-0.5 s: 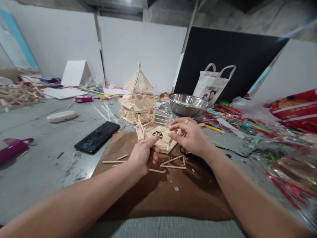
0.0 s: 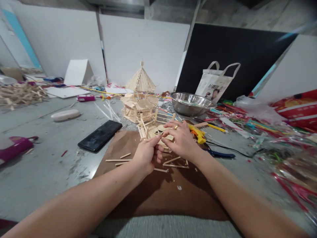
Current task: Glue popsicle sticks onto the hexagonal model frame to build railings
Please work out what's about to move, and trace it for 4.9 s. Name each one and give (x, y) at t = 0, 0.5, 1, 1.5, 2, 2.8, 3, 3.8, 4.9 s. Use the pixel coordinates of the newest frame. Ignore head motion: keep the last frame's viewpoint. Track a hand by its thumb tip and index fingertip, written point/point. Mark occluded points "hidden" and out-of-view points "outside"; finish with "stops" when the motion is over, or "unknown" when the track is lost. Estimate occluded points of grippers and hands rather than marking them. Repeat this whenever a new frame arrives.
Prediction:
thin wooden stick: (154, 138) (156, 138) (156, 137) (157, 137) (157, 137) (156, 136) (156, 135) (161, 136) (161, 137)
left hand: (161, 135)/(163, 139) (147, 138)/(143, 135) (148, 139)/(146, 124) (147, 140)/(147, 125) (148, 139)/(148, 125) (152, 135)/(157, 127) (153, 137)/(156, 131) (159, 136)/(158, 136) (158, 136)/(156, 137)
right hand: (163, 138)/(164, 139) (164, 137)/(165, 140) (163, 136)/(164, 139) (163, 136)/(164, 139) (163, 136)/(163, 138) (162, 136)/(163, 138) (162, 136)/(162, 138) (176, 129)/(172, 128) (175, 134)/(173, 135)

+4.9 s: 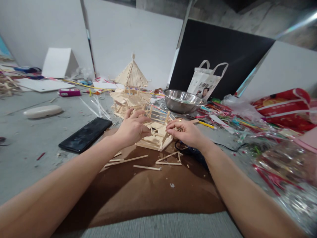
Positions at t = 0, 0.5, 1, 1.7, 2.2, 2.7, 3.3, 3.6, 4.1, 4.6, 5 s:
left hand: (150, 133)/(149, 135) (150, 135)/(151, 132) (128, 127)/(128, 129) (140, 134)/(141, 137) (142, 135)/(142, 140) (142, 136)/(142, 141) (142, 136)/(141, 142) (142, 136)/(142, 141) (141, 137)/(141, 142) (140, 136)/(142, 139) (140, 137)/(142, 139)
right hand: (168, 131)/(166, 132) (168, 131)/(166, 132) (163, 134)/(162, 128) (147, 133)/(149, 134) (149, 133)/(151, 134) (149, 133)/(152, 134) (150, 133)/(150, 134) (151, 131)/(151, 129) (178, 132)/(175, 133) (172, 139)/(168, 142) (170, 141)/(167, 141)

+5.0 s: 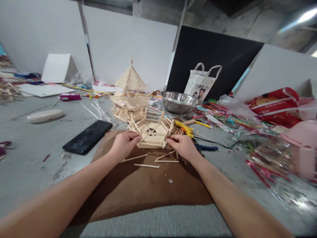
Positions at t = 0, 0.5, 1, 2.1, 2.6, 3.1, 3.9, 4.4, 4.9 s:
left hand: (140, 137)/(141, 139) (139, 136)/(141, 139) (139, 136)/(141, 140) (136, 134)/(137, 134) (136, 135)/(136, 138) (133, 134)/(131, 135) (132, 134)/(130, 133) (132, 134)/(130, 132) (133, 133)/(130, 129)
right hand: (168, 140)/(165, 140) (167, 140)/(164, 140) (167, 140)/(163, 140) (164, 142)/(160, 142) (160, 147)/(156, 141) (177, 133)/(175, 129) (173, 137)/(173, 123) (171, 137)/(170, 125) (172, 137)/(168, 131)

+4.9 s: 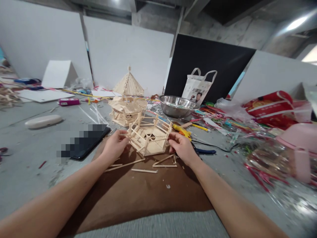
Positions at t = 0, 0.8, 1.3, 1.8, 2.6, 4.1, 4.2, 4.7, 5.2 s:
left hand: (131, 137)/(128, 134) (133, 139)/(136, 133) (142, 142)/(145, 138) (143, 141)/(142, 139) (143, 141)/(143, 139) (145, 146)/(145, 146) (145, 147)/(145, 146) (143, 150)/(144, 149) (143, 151)/(144, 151)
right hand: (169, 141)/(165, 135) (170, 140)/(167, 133) (156, 151)/(153, 135) (151, 156)/(149, 137) (151, 157)/(148, 138) (160, 146)/(154, 141) (162, 144)/(156, 138) (171, 139)/(168, 133) (173, 138)/(169, 131)

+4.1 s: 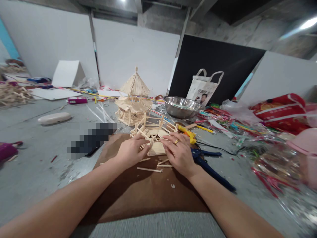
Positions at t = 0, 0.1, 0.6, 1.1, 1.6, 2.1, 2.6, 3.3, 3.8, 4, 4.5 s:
left hand: (150, 145)/(150, 145) (151, 146)/(150, 145) (148, 149)/(149, 148) (148, 150)/(149, 150) (148, 151)/(150, 143) (147, 151)/(151, 144) (143, 140)/(143, 143) (136, 136)/(137, 136) (138, 137)/(137, 139) (140, 140)/(141, 140) (141, 143)/(143, 143)
right hand: (165, 146)/(160, 141) (167, 144)/(161, 138) (176, 140)/(174, 133) (179, 139)/(175, 132) (172, 143)/(167, 135) (172, 143)/(167, 138) (175, 141)/(170, 137) (176, 142)/(171, 137) (178, 139)/(172, 135) (180, 137)/(176, 133) (168, 147)/(168, 135)

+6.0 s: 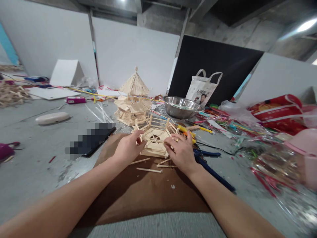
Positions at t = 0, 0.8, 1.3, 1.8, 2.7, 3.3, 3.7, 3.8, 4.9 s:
left hand: (145, 141)/(144, 134) (145, 141)/(144, 134) (163, 148)/(161, 144) (166, 145)/(162, 147) (166, 146)/(164, 148) (164, 147)/(166, 147) (163, 147)/(166, 147) (163, 147)/(166, 147) (165, 159)/(158, 157)
right hand: (166, 144)/(164, 143) (165, 143)/(165, 143) (169, 146)/(171, 129) (171, 146)/(169, 130) (171, 146)/(168, 132) (170, 146)/(168, 132) (171, 146)/(167, 132) (171, 146)/(167, 132) (172, 145)/(168, 143)

